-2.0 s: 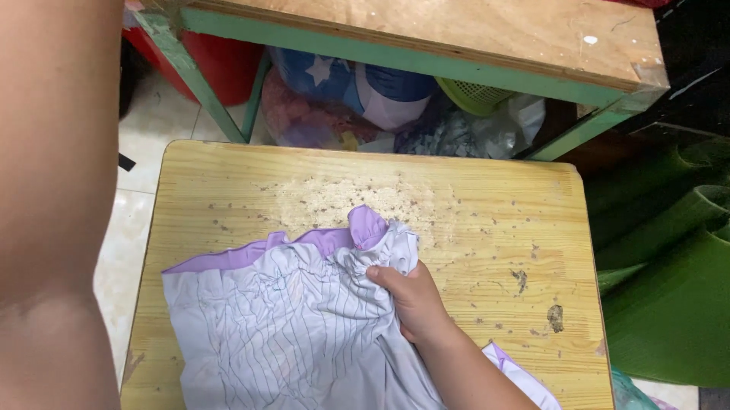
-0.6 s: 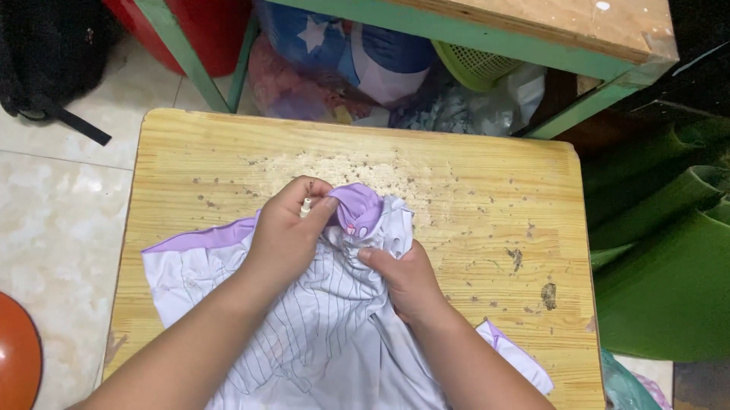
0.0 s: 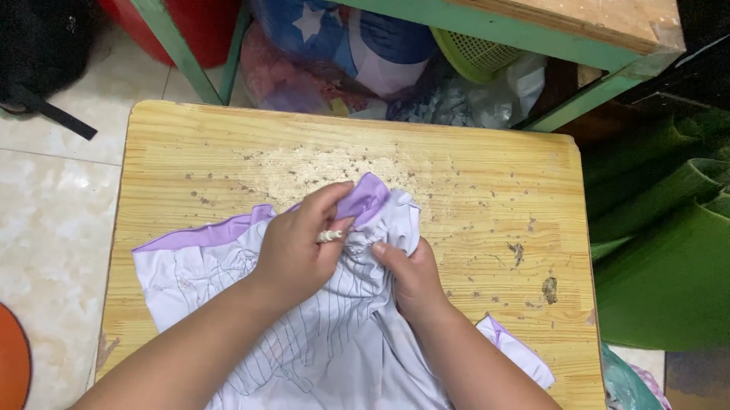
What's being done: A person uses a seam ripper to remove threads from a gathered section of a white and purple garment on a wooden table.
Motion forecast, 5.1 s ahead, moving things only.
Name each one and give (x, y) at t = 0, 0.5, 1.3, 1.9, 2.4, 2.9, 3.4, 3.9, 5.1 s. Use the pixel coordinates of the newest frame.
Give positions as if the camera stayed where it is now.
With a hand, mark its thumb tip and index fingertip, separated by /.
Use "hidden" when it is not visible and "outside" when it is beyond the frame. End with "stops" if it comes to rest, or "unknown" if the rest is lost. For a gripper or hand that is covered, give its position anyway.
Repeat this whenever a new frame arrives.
left hand: (340, 223)/(346, 187) (352, 230)/(348, 182) (349, 231)/(355, 179) (350, 233)/(359, 217) (350, 229)/(358, 229) (349, 219)/(348, 232) (349, 241)/(364, 225) (347, 239)/(366, 225) (356, 239)/(374, 231)
right hand: (369, 249)/(373, 223) (368, 239)/(373, 219) (372, 241)/(376, 215) (381, 240)/(377, 222) (374, 246)/(372, 218) (370, 251)/(378, 216) (386, 238)/(386, 217) stops

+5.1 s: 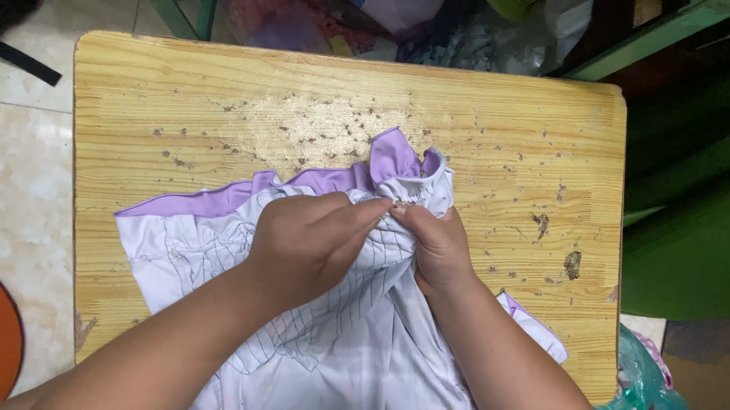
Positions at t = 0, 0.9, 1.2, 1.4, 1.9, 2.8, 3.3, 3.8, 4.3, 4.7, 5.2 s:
white and purple garment: (333, 301) (332, 290) (326, 294) (323, 295) (321, 294) (321, 299) (333, 304) (331, 305) (331, 307) (340, 317) (335, 310)
white-handled seam ripper: hidden hidden (343, 197) (336, 192) (351, 207) (339, 214) hidden hidden hidden hidden hidden
left hand: (364, 218)/(388, 209) (367, 219)/(379, 196) (368, 197)/(365, 210) (356, 190)/(358, 204) (364, 207)/(372, 187) (360, 208)/(370, 185) (351, 214)/(380, 201) (353, 215)/(379, 201) (364, 215)/(383, 206) (355, 238)/(384, 228) (349, 219)/(378, 204)
right hand: (394, 210)/(397, 185) (388, 219)/(390, 186) (381, 219)/(389, 184) (382, 215)/(389, 178) (385, 215)/(389, 186) (387, 199)/(392, 169) (404, 196)/(398, 171) (404, 200)/(395, 177) (401, 206)/(398, 178) (401, 200)/(395, 187) (403, 200)/(397, 184)

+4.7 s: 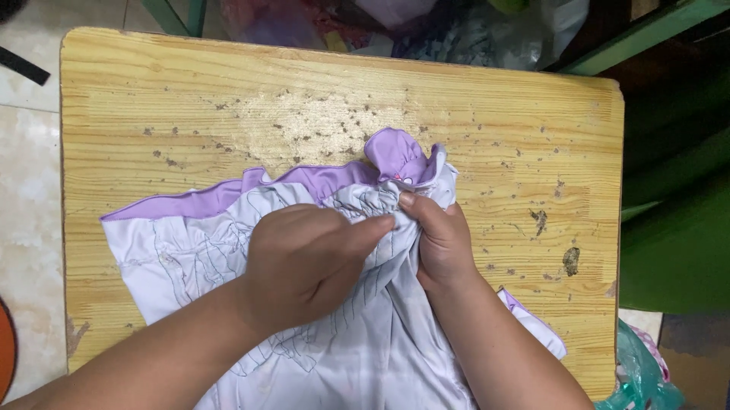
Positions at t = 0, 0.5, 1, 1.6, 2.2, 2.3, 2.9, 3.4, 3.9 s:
white and purple garment: (340, 317) (335, 310) (333, 311) (337, 319) (334, 309) (334, 309) (326, 291) (323, 296) (334, 305)
left hand: (355, 236)/(385, 226) (349, 217)/(378, 201) (348, 218)/(377, 200) (362, 227)/(395, 219) (349, 216)/(380, 202) (350, 219)/(385, 206) (368, 206)/(364, 195) (356, 202)/(360, 204) (359, 212)/(370, 205)
right hand: (401, 198)/(394, 184) (403, 197)/(396, 182) (402, 198)/(394, 178) (403, 199)/(401, 193) (402, 201)/(396, 187) (402, 202)/(397, 187) (383, 212)/(385, 184) (386, 212)/(388, 184) (401, 203)/(397, 175)

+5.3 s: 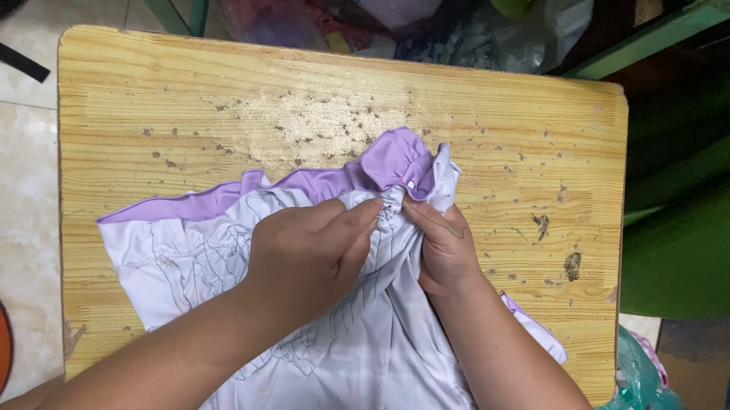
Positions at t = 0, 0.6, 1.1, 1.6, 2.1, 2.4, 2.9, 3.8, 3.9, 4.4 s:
white and purple garment: (335, 312) (336, 317) (331, 306) (327, 300) (342, 311) (345, 314) (343, 314) (345, 316) (344, 315) (370, 309)
white-handled seam ripper: hidden hidden (351, 218) (338, 209) (383, 212) hidden hidden hidden hidden hidden
left hand: (356, 221)/(378, 208) (367, 232)/(385, 221) (371, 214)/(371, 206) (349, 206)/(358, 209) (362, 227)/(375, 209) (352, 227)/(381, 207) (351, 226)/(381, 206) (351, 223)/(381, 206) (352, 222)/(380, 204) (364, 276)/(390, 260)
right hand: (403, 207)/(399, 191) (401, 205)/(397, 186) (394, 221)/(392, 190) (374, 232)/(385, 194) (398, 206)/(391, 189) stops

